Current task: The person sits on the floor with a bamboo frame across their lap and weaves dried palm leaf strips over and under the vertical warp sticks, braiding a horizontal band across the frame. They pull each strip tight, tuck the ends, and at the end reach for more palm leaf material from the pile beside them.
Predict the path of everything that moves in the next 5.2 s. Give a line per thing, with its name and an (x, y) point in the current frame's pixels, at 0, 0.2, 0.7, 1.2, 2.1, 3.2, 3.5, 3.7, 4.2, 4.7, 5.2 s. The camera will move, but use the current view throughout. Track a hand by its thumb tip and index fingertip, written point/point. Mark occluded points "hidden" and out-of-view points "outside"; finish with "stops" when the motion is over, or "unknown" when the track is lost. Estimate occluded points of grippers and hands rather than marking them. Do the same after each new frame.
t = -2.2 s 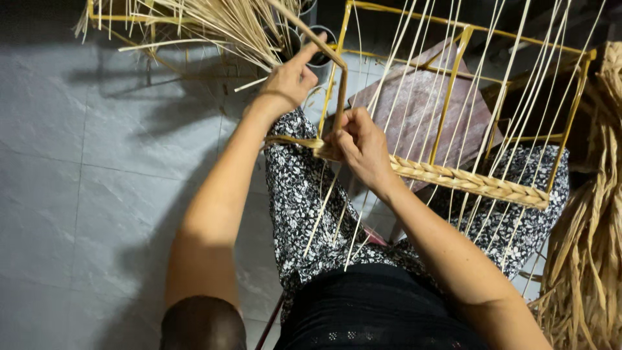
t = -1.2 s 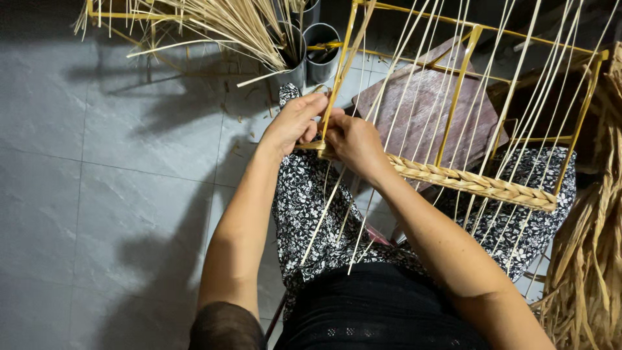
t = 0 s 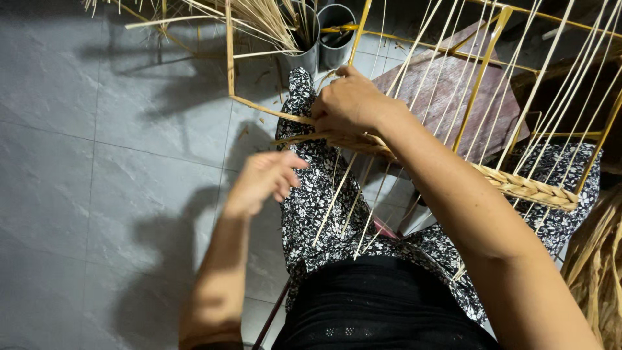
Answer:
long dried palm leaf strip: (231, 94) (234, 69) (256, 46) (240, 54) (239, 57) (349, 95) (456, 74) (486, 74) (408, 44) (368, 40) (368, 42)
thin-tipped dried palm leaf strip: (294, 139) (294, 138) (239, 97) (321, 89) (348, 82) (367, 107) (424, 102) (389, 181) (379, 243) (366, 241) (362, 307)
left hand: (289, 158)/(298, 163) (314, 142)/(320, 149) (315, 124)/(319, 127) (323, 124)/(324, 124) (330, 126)/(332, 136) (331, 127)/(335, 113) (340, 122)/(346, 116) (345, 120)/(347, 113) (343, 118)/(344, 114) stops
right hand: (321, 127)/(321, 124) (316, 117)/(320, 111) (321, 111)/(321, 99) (348, 97)/(342, 88) (347, 109)/(360, 73) (353, 148)/(349, 126) (391, 164)/(386, 162) (392, 202)/(385, 203) (440, 137)/(423, 129) (356, 126)/(371, 111) (353, 292)/(325, 299)

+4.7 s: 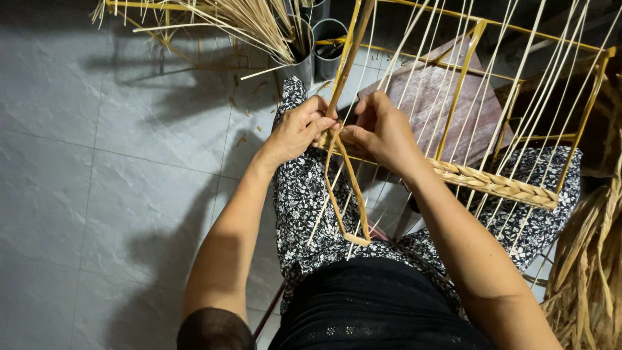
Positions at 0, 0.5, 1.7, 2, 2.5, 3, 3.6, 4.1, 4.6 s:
long dried palm leaf strip: (354, 47) (354, 48) (395, 162) (368, 151) (403, 160) (403, 160) (403, 160) (381, 152) (388, 153)
thin-tipped dried palm leaf strip: (358, 240) (356, 301) (294, 259) (297, 259) (436, 123) (466, 105) (512, 92) (501, 173) (498, 180)
left hand: (330, 119)/(330, 118) (331, 118)/(331, 118) (340, 115)/(348, 121) (342, 114)/(345, 116) (349, 125)/(354, 126) (351, 123)/(352, 120) (350, 126)/(356, 127) (355, 115)/(358, 122) (343, 121)/(345, 110)
right hand: (346, 128)/(359, 114) (343, 282)/(315, 289) (378, 147)/(390, 145) (367, 160)/(358, 136) (390, 122)/(387, 121) (372, 111)/(366, 112) (390, 113)/(385, 113) (372, 140)/(379, 136) (392, 148)/(396, 144)

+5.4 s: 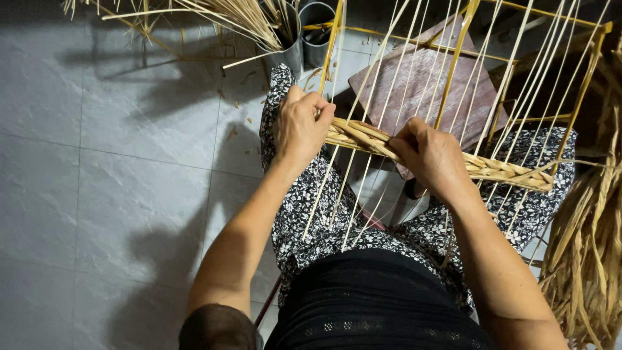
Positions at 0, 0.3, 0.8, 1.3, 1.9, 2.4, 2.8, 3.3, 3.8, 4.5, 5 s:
long dried palm leaf strip: (387, 148) (400, 151) (397, 150) (394, 150) (392, 161) (418, 102) (410, 61) (388, 123) (394, 135) (396, 144) (396, 144)
thin-tipped dried palm leaf strip: (486, 173) (496, 164) (485, 169) (484, 171) (472, 167) (472, 167) (472, 167) (472, 167) (472, 167) (497, 155) (466, 101)
left hand: (332, 106)/(324, 110) (305, 112)/(304, 118) (325, 164)/(323, 162) (326, 165)/(323, 168) (340, 117)/(336, 96) (357, 117)/(356, 117) (346, 114)/(349, 111) (356, 116)/(363, 117) (345, 87)/(343, 91) (370, 120)/(366, 124) (369, 116)/(366, 116)
right hand: (392, 142)/(403, 141) (412, 147)/(411, 140) (414, 165)/(418, 157) (411, 164)/(418, 155) (404, 176)/(406, 169) (431, 95)/(434, 99) (368, 104)/(369, 100) (392, 122)/(400, 107) (400, 133)/(407, 126) (399, 120)/(400, 113) (388, 107)/(384, 95)

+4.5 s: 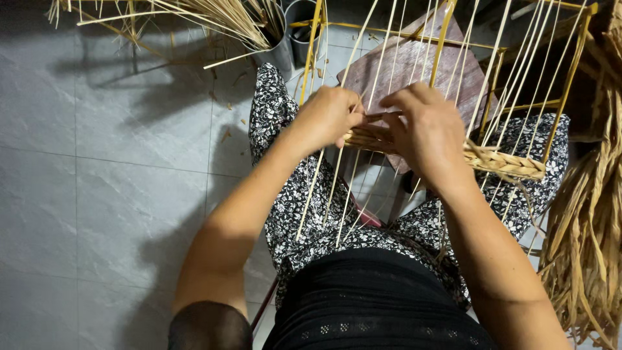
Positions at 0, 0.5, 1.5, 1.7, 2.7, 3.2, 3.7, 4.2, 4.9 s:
yellow frame with warp sticks and braided band: (433, 74) (435, 72) (434, 66) (434, 67) (410, 90) (413, 85) (425, 69) (442, 45) (428, 75)
long dried palm leaf strip: (384, 136) (384, 136) (390, 136) (385, 136) (442, 157) stops
thin-tipped dried palm leaf strip: (471, 146) (446, 94) (487, 136) (488, 135) (480, 164) stops
left hand: (361, 116)/(358, 121) (360, 113)/(357, 113) (368, 108)/(365, 116) (364, 103)/(366, 113) (312, 175)/(321, 166) (319, 211)/(324, 205) (303, 78)/(318, 78) (271, 54)/(298, 51) (277, 19)/(305, 10)
right hand: (389, 115)/(389, 108) (379, 102)/(375, 91) (380, 127)/(383, 121) (381, 129)/(390, 126) (560, 183)/(561, 177) (521, 159)/(525, 137) (530, 150)/(533, 130) (570, 136)/(581, 107) (588, 120)/(588, 95)

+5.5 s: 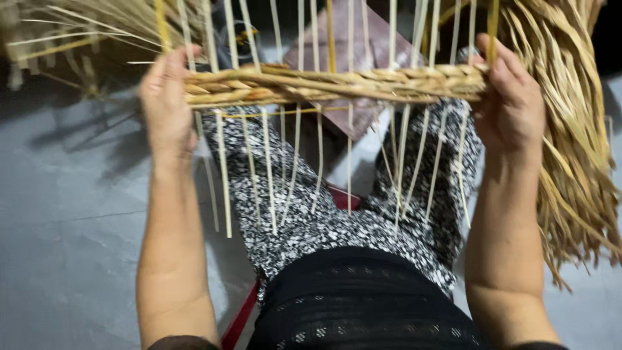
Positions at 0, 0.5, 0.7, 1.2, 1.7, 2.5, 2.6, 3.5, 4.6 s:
yellow frame with warp sticks and braided band: (335, 63) (159, 58) (13, 125) outside outside outside outside outside hidden
left hand: (174, 55)/(193, 55) outside outside outside outside (56, 84)/(37, 82) (48, 74)/(17, 71) (168, 72)/(173, 62) (361, 217)/(355, 217)
right hand: (502, 59)/(487, 41) (464, 16)/outside (430, 16)/(415, 9) (398, 33)/(392, 29) (372, 62)/(366, 63) (372, 96)/(365, 96) (370, 97)/(363, 97) (380, 21)/(376, 18) (424, 48)/(415, 47)

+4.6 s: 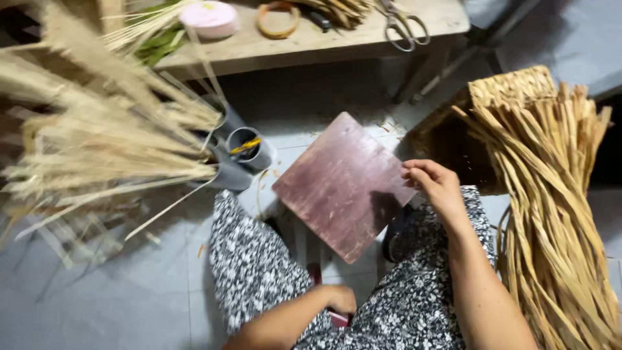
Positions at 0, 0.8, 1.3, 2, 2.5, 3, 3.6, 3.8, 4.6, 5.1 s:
tied bundle of dried leaf strips: (335, 10) (335, 10) (335, 10) outside outside hidden hidden hidden hidden hidden
bunch of thin pale sticks: (151, 21) (151, 21) (151, 21) (151, 21) (151, 21) outside outside outside outside outside
small black-handled knife: (316, 17) (316, 17) (316, 17) (316, 17) (316, 17) (316, 17) (291, 9) (299, 15) (300, 29) (300, 29)
left hand: (357, 320)/(351, 315) (337, 323)/(332, 315) (363, 280)/(362, 273) outside outside outside (311, 35)/(299, 17) (305, 38)/(291, 18) (293, 45)/outside (268, 19)/outside
right hand: (414, 171)/(406, 166) (413, 156)/(406, 155) (423, 156)/(416, 151) (388, 123)/(383, 121) (381, 132)/(376, 130) (383, 132)/(379, 129) (382, 132)/(378, 129) (381, 130)/(377, 127) (377, 132)/(374, 129) (372, 132)/(369, 127)

